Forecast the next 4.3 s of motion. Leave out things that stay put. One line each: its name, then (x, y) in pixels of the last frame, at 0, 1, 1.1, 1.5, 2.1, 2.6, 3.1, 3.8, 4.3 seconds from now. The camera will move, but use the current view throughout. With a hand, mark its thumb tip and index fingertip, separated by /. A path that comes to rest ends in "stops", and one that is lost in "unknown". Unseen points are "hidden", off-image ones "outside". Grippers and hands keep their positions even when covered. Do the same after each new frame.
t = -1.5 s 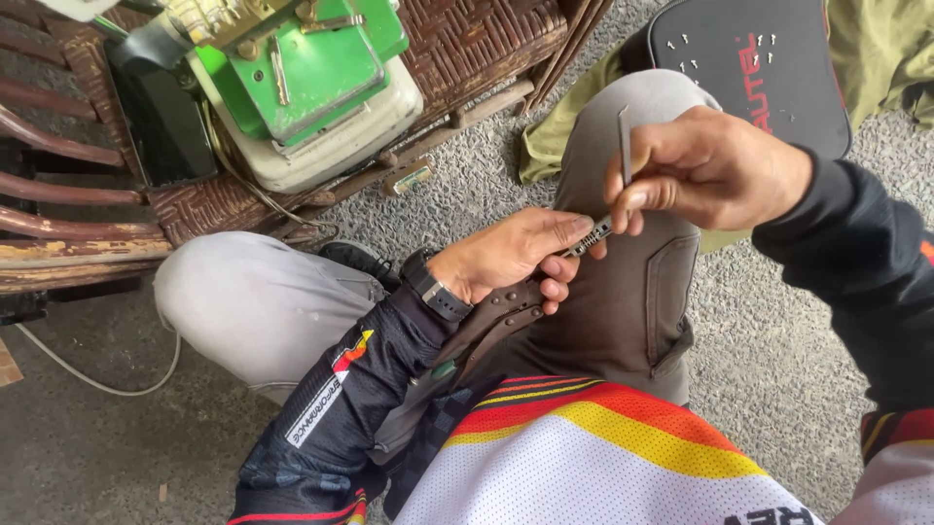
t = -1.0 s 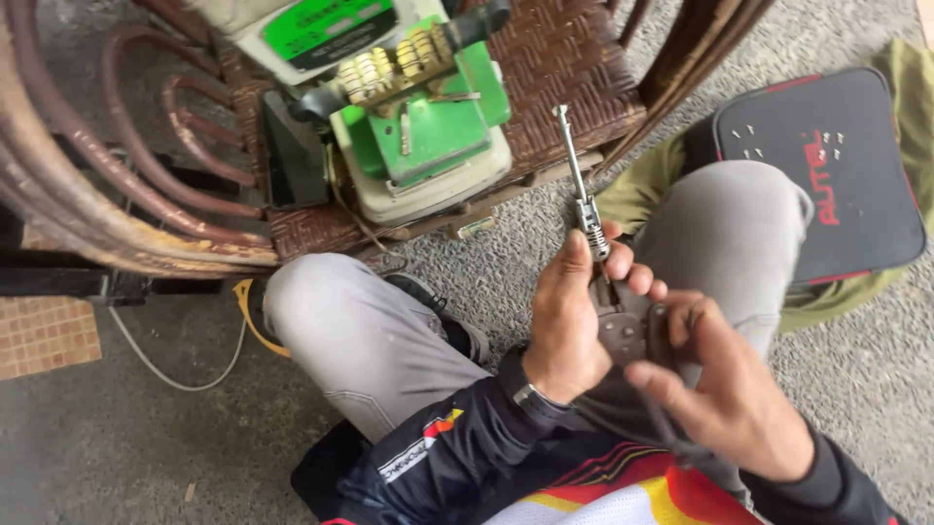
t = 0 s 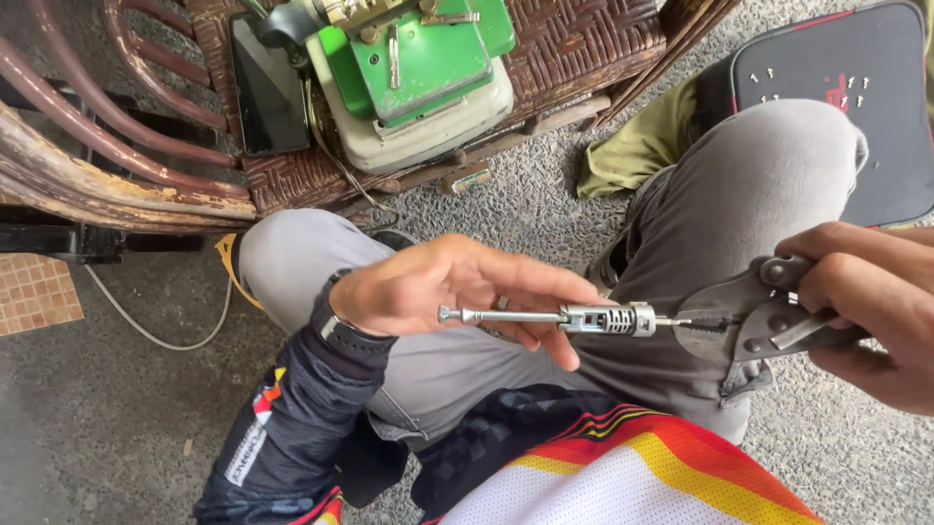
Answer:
silver lock cylinder with long shaft: (581, 318) (556, 277) (574, 274) (588, 263) (590, 255) (597, 261) (604, 277) (591, 284) (590, 288)
locking pliers with clamped key blank: (773, 314) (805, 273) (813, 275) (805, 300) (784, 313) (770, 313) (747, 306) (759, 268) (757, 266)
thin flat metal pick: hidden (856, 265) (860, 243) (780, 207) (743, 232) (726, 242) (776, 229) (799, 352) (800, 348)
left hand: (463, 299)/(595, 298) (554, 286)/(550, 276) (565, 287)/(562, 275) (575, 270)/(571, 262) (579, 256)/(578, 251) (584, 266)/(583, 259) (586, 285)/(610, 249) (576, 297)/(603, 248) (576, 298)/(597, 262)
right hand: (811, 302)/(828, 306) (864, 289)/(814, 254) (860, 291)/(884, 274) (811, 275)/(781, 299) (768, 280)/(747, 297) (752, 285)/(737, 306) (760, 317)/(797, 280) (813, 295)/(796, 263) (816, 279)/(777, 244)

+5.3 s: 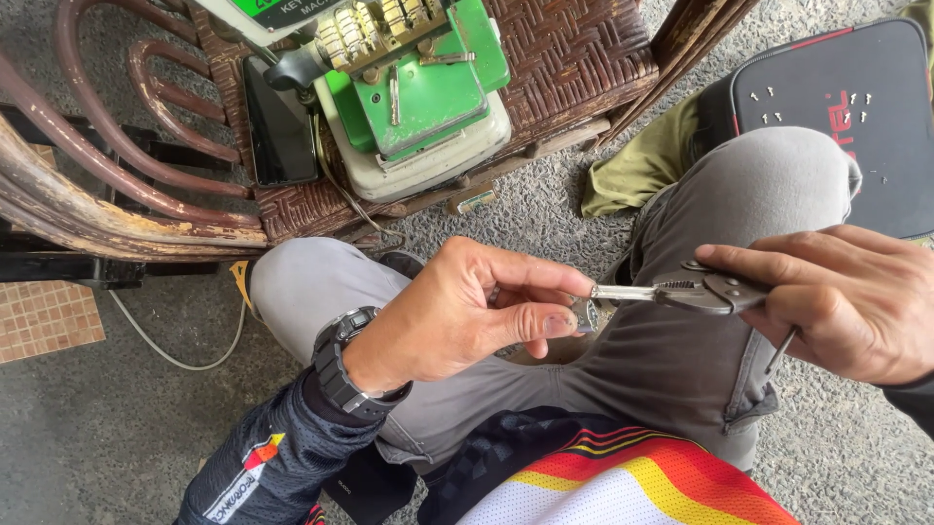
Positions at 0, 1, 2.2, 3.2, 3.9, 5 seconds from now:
silver lock cylinder with long shaft: (582, 314) (567, 337) (569, 324) (569, 329) (572, 331) (573, 320)
locking pliers with clamped key blank: (730, 290) (761, 296) (757, 299) (758, 291) (753, 293) (739, 303)
thin flat metal pick: (781, 350) (752, 368) (767, 376) (801, 348) (795, 349) (779, 368)
left hand: (568, 326)/(590, 291) (559, 351)/(578, 314) (558, 338)/(579, 303) (536, 319)/(594, 306) (547, 321)/(595, 311) (560, 319)/(585, 307)
right hand: (741, 305)/(778, 298) (741, 287)/(821, 337) (757, 306)/(782, 299) (786, 308)/(826, 307) (783, 300)/(821, 309) (766, 319)/(807, 309)

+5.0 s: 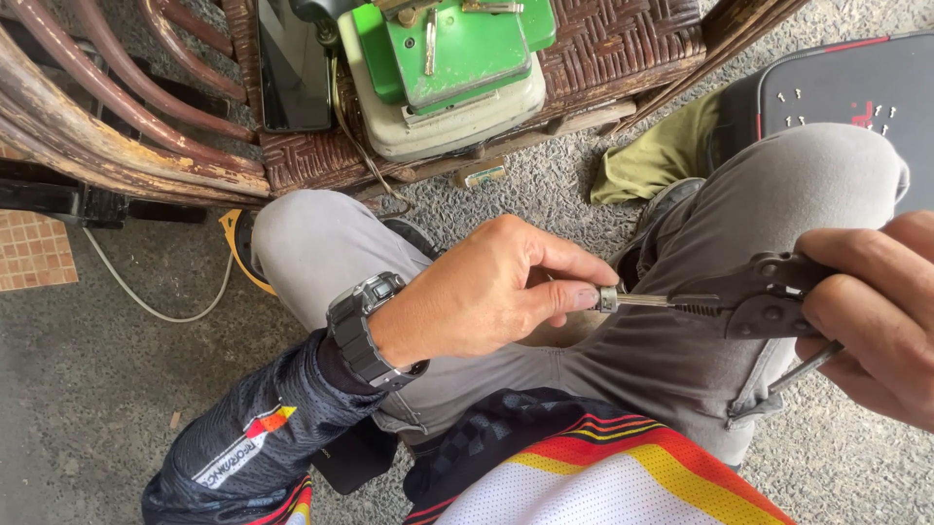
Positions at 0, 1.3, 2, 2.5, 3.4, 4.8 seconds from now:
silver lock cylinder with long shaft: (604, 299) (587, 252) (584, 223) (571, 204) (570, 219) (520, 264)
locking pliers with clamped key blank: (771, 298) (726, 304) (698, 296) (623, 304) (541, 353) (528, 378)
thin flat metal pick: (806, 366) (759, 330) (728, 332) (602, 367) (611, 397) (640, 293)
left hand: (592, 296)/(616, 287) (484, 110)/(612, 244) (577, 241)/(606, 240) (568, 228)/(581, 216) (549, 254)/(593, 227) (525, 298)/(554, 299)
right hand: (800, 316)/(841, 309) (726, 336)/(787, 319) (705, 341)/(756, 327) (627, 362)/(631, 350) (602, 387)/(609, 401) (590, 296)/(596, 287)

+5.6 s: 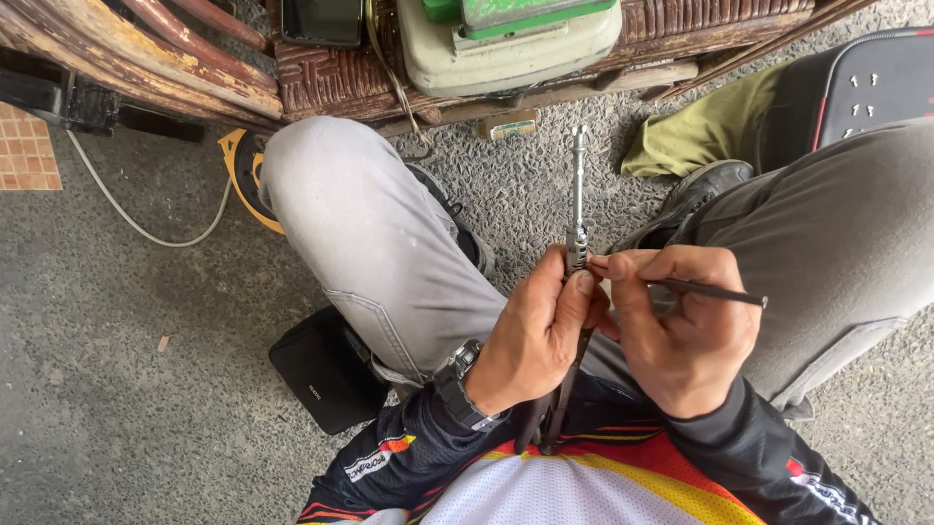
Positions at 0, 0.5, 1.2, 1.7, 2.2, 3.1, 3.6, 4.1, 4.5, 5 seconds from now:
silver lock cylinder with long shaft: (576, 239) (577, 244) (596, 261) (584, 257) (584, 262) (576, 257) (593, 278) (516, 239) (567, 259) (567, 262)
locking pliers with clamped key blank: (562, 382) (556, 383) (573, 385) (569, 384) (570, 385) (566, 378) (565, 397) (535, 375) (559, 391) (545, 417)
thin flat metal pick: (693, 287) (698, 287) (767, 293) (720, 320) (716, 317) (698, 287) (741, 361) (717, 336) (698, 316) (707, 336)
left hand: (590, 278)/(599, 283) (585, 275)/(614, 284) (599, 301)/(609, 324) (590, 295)/(627, 300) (591, 296)/(607, 318) (587, 287)/(627, 293) (597, 316)/(625, 322) (530, 271)/(554, 332) (577, 296)/(595, 306) (580, 295)/(594, 300)
right hand: (622, 267)/(655, 271) (623, 268)/(655, 282) (681, 283)/(727, 295) (642, 298)/(681, 321) (645, 299)/(681, 320) (631, 278)/(658, 302) (655, 337)/(694, 363) (905, 329)/(879, 331) (630, 309)/(674, 316) (628, 299)/(681, 324)

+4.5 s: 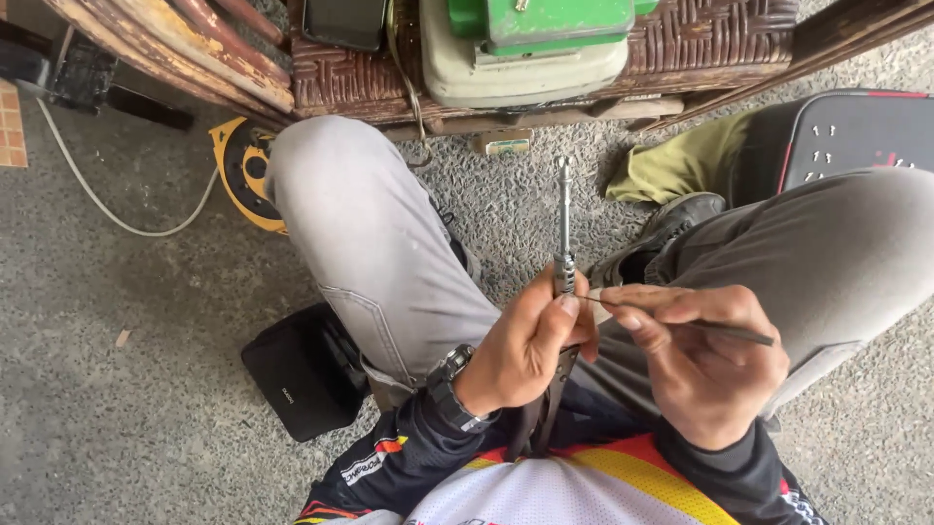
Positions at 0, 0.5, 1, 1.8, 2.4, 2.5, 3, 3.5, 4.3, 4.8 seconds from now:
silver lock cylinder with long shaft: (565, 262) (566, 264) (566, 264) (503, 256) (543, 262) (541, 262) (541, 260) (540, 236) (569, 230) (543, 154)
locking pliers with clamped key blank: (552, 388) (538, 412) (538, 412) (523, 400) (531, 407) (531, 407) (534, 399) (535, 373) (548, 362) (590, 308)
thin flat metal pick: (686, 319) (694, 337) (681, 333) (670, 336) (662, 338) (662, 340) (663, 329) (671, 299) (617, 323) (664, 299)
left hand: (574, 297)/(588, 309) (577, 296)/(588, 303) (578, 296)/(585, 309) (508, 281)/(528, 298) (554, 291)/(568, 300) (553, 291)/(566, 304) (553, 290)/(570, 299) (556, 266)/(577, 282) (576, 256)/(589, 270) (572, 197)/(588, 223)

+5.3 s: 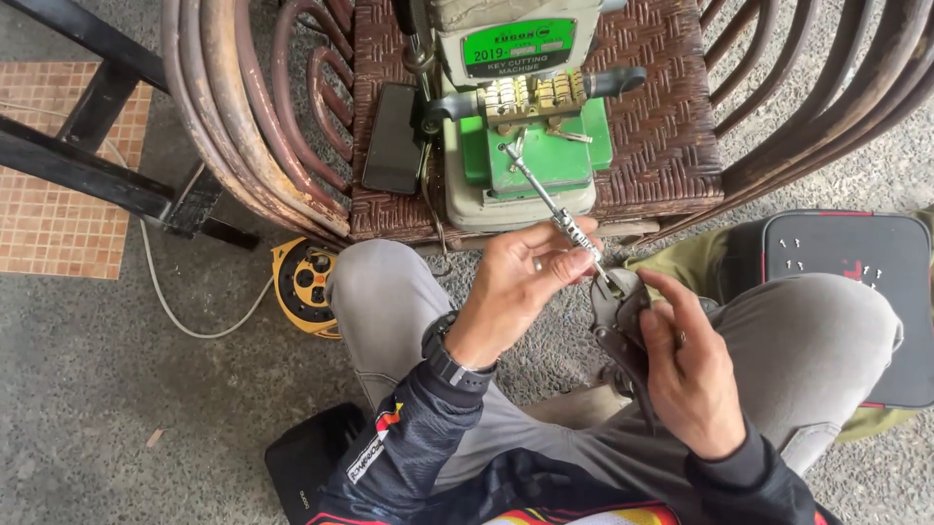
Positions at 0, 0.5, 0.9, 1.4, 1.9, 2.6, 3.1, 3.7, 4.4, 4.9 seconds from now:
silver lock cylinder with long shaft: (566, 226) (529, 212) (556, 227) (556, 226) (557, 233) (560, 234) (550, 232) (575, 239) (579, 307) (592, 329)
locking pliers with clamped key blank: (625, 328) (647, 330) (667, 352) (652, 352) (678, 311) (674, 311) (661, 328) (673, 312) (582, 409) (597, 433)
thin flat metal pick: (680, 340) (706, 334) (705, 324) (694, 326) (697, 363) (700, 358) (691, 370) hidden hidden (711, 381)
left hand: (587, 260)/(600, 239) (547, 235)/(555, 222) (571, 250)/(584, 237) (570, 249)/(585, 240) (570, 257)/(588, 249) (568, 256)/(588, 250) (561, 249)/(575, 240) (596, 261)/(599, 261) (577, 329)/(595, 317) (595, 357)/(611, 350)
right hand: (650, 316)/(642, 279) (664, 313)/(646, 282) (662, 317)/(632, 298) (654, 326)/(622, 302) (703, 315)/(676, 279) (690, 337)/(670, 287) (661, 355)/(645, 292) (683, 347)/(624, 284) (596, 400)/(587, 356) (728, 376)/(683, 370)

